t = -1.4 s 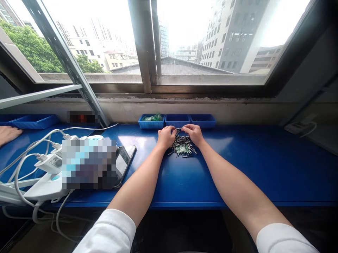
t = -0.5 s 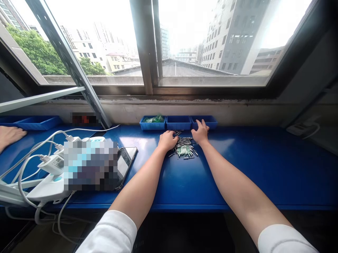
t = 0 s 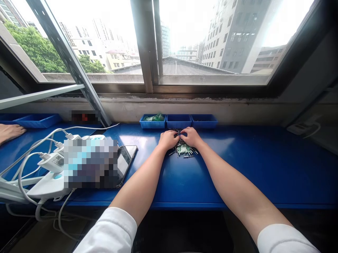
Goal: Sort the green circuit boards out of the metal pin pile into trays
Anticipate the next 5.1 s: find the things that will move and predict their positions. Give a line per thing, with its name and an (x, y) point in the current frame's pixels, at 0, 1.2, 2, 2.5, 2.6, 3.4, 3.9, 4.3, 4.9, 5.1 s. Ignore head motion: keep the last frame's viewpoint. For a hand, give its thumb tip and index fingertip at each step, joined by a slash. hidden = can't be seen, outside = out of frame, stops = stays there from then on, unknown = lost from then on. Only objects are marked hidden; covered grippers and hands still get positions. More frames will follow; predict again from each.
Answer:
small metal pin: hidden hidden hidden hidden hidden (179, 131) (180, 130) (196, 117) hidden hidden
right hand: (182, 135)/(180, 134) (182, 128)/(181, 130) (184, 132)/(188, 121) (181, 136)/(180, 135) (181, 135)/(180, 135) (181, 130)/(181, 131) (185, 127)/(183, 129) (193, 126)/(195, 118) (189, 130)/(195, 121) (186, 131)/(189, 122)

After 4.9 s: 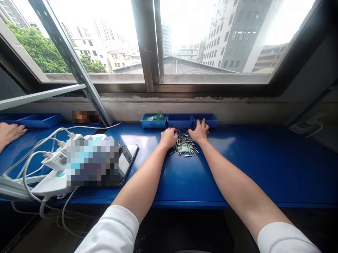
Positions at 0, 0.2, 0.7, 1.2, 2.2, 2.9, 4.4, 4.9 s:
right hand: (190, 129)/(196, 121) (187, 130)/(190, 122) (181, 135)/(180, 135) (182, 135)/(181, 135) (182, 131)/(181, 130) (185, 131)/(185, 121) unknown

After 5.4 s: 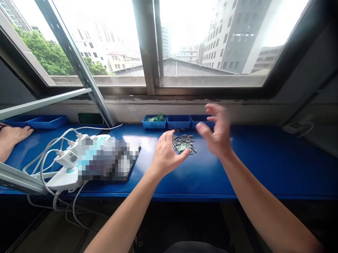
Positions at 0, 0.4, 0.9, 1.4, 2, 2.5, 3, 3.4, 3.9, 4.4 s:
pile of metal pins and green circuit boards: (183, 144) (181, 142) (179, 137) (178, 137) (183, 139) stops
left hand: (187, 150)/(174, 131) (186, 151)/(175, 135) (182, 138)/(174, 129) (171, 129)/(171, 128) (178, 132)/(175, 132) (179, 132)/(178, 131) (179, 130)/(181, 130) (181, 129)/(182, 129) (176, 130)/(179, 131) (171, 129)/(173, 125)
right hand: (199, 126)/(208, 106) (182, 147)/(186, 134) (182, 134)/(182, 129) (182, 129)/(183, 128) (180, 133)/(180, 132) (182, 133)/(181, 133) (181, 128)/(180, 129) (183, 125)/(183, 126) (184, 126)/(184, 129) (186, 126)/(184, 124)

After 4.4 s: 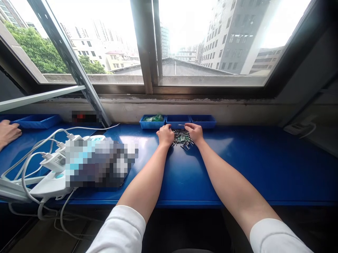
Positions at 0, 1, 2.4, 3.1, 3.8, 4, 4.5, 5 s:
left hand: (170, 129)/(172, 125) (177, 130)/(174, 131) (180, 130)/(182, 130) (178, 129)/(181, 129) (172, 131)/(171, 128) (172, 132)/(171, 129) (173, 132)/(171, 126) (172, 131)/(172, 127)
right hand: (186, 126)/(184, 125) (185, 132)/(186, 129) (186, 124)/(188, 132) (183, 125)/(181, 129) (185, 129)/(187, 120) (182, 130)/(186, 120) (184, 131)/(184, 121) (189, 128)/(185, 128)

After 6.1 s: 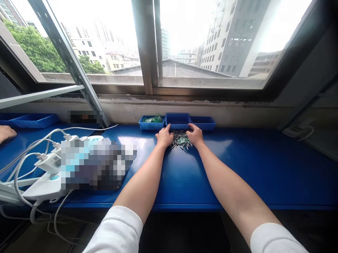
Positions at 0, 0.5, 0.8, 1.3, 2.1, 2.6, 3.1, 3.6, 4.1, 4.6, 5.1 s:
left hand: (171, 133)/(170, 124) (171, 132)/(172, 130) (172, 133)/(173, 132) (178, 132)/(181, 132) (172, 133)/(172, 131) (174, 134)/(173, 132) (176, 135)/(176, 134) (176, 135)/(177, 132) (179, 134)/(180, 130) (175, 132)/(177, 133) (173, 131)/(176, 132)
right hand: (189, 131)/(187, 125) (186, 134)/(184, 132) (184, 136)/(183, 136) (182, 129)/(183, 134) (192, 129)/(195, 121) (187, 131)/(187, 125) (181, 135)/(181, 134) (183, 133)/(179, 132) (183, 128)/(180, 128) stops

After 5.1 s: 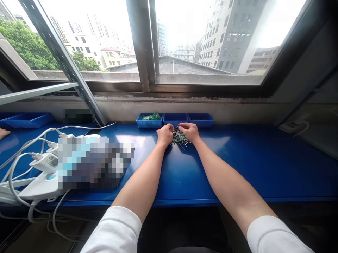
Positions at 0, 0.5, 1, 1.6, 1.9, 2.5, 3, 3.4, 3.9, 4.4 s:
left hand: (171, 128)/(174, 129) (170, 129)/(171, 126) (170, 131)/(171, 128) (176, 133)/(174, 130) (176, 133)/(174, 130) (178, 134)/(177, 131) (176, 131)/(178, 129) (174, 130)/(177, 131) (173, 128)/(173, 123) (171, 131)/(172, 129)
right hand: (179, 127)/(178, 126) (190, 125)/(191, 116) (189, 127)/(195, 118) (189, 128)/(196, 119) (190, 127)/(196, 120) (179, 134)/(178, 133) (182, 128)/(180, 130) (179, 127)/(179, 131) (180, 126)/(180, 124) (188, 126)/(193, 117)

